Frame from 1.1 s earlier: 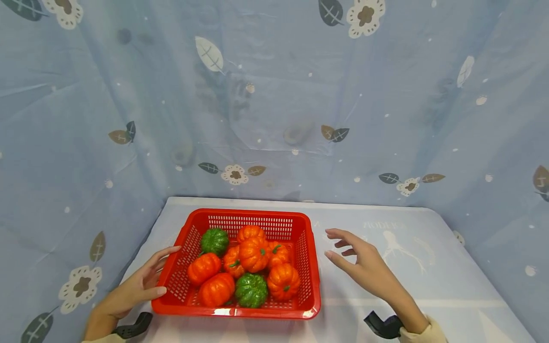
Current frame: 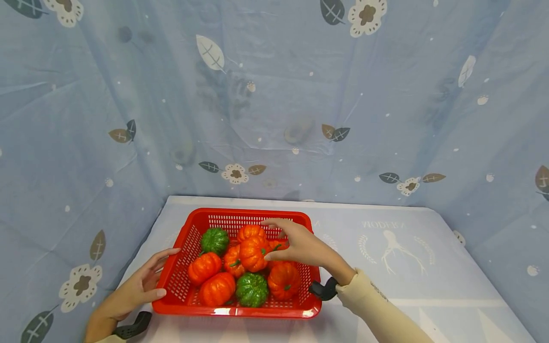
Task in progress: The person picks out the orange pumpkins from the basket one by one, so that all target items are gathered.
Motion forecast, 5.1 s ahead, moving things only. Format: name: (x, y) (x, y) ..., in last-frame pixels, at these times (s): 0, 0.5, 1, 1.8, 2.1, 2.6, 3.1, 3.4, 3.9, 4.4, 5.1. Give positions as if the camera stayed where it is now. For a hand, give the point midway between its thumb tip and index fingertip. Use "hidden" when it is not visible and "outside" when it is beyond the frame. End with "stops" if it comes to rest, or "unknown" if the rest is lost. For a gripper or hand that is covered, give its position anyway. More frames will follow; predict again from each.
small orange pumpkin: (255, 253) (255, 254) (251, 254) (263, 243) (274, 236) (304, 226) (329, 219) (336, 223) (340, 227) stops
right hand: (260, 241) (250, 251) (243, 255) (256, 243) (268, 234) (299, 224) (324, 217) (330, 221) (337, 223) (337, 222) (338, 206)

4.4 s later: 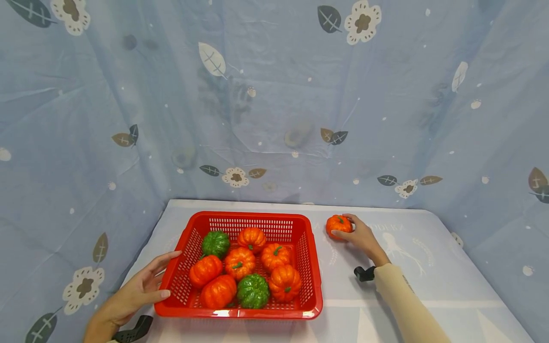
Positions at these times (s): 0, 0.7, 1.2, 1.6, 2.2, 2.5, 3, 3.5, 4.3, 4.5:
right hand: (337, 224) (337, 207) (315, 205) (287, 210) (244, 228) (228, 239) (207, 255) (197, 269) (196, 274) (193, 275)

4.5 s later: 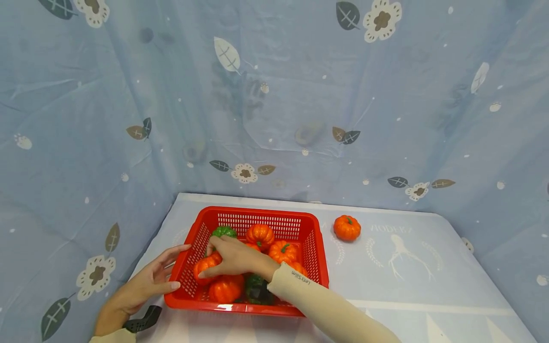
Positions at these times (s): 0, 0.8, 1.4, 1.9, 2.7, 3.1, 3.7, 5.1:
small orange pumpkin: (208, 269) (205, 271) (218, 260) (228, 244) (262, 234) (276, 231) (302, 229) (366, 239)
right hand: (202, 268) (196, 273) (211, 259) (220, 242) (254, 231) (269, 228) (295, 227) (362, 236)

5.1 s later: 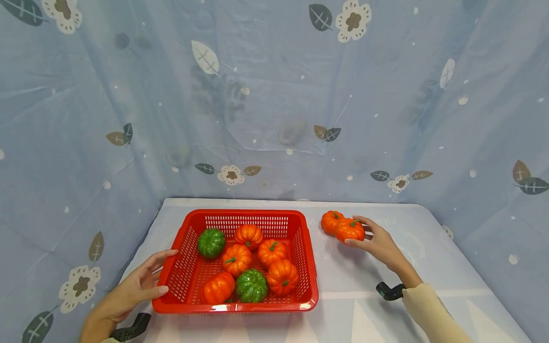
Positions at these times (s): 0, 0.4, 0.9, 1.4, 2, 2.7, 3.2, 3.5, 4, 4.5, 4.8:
small orange pumpkin: (350, 232) (361, 232) (362, 227) stops
right hand: (347, 230) (359, 229) (360, 224) (362, 222) (364, 206) (319, 208) (289, 213) (270, 219) (244, 233) (231, 255) (230, 259)

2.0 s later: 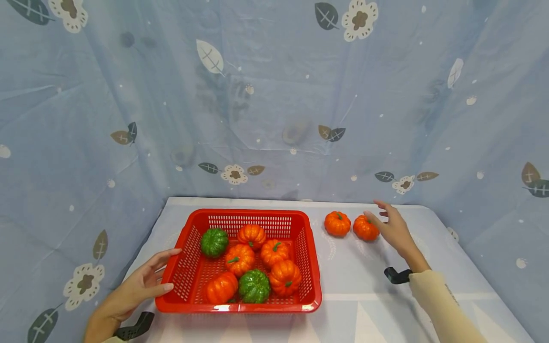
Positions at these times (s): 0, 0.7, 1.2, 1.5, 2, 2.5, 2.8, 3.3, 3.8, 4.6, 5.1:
right hand: (369, 207) (323, 208) (293, 213) (273, 219) (247, 233) (234, 255) (233, 259) (235, 262) (230, 264) (228, 257) (229, 252)

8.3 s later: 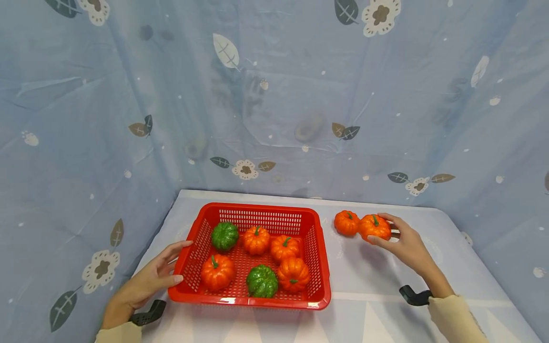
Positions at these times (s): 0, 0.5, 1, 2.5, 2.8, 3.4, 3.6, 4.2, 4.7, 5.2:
small orange pumpkin: (375, 229) (398, 232) (410, 233) stops
right hand: (372, 227) (397, 228) (410, 229) (410, 226) (402, 215) (357, 203) (339, 201) (284, 211) (245, 233) (220, 256)

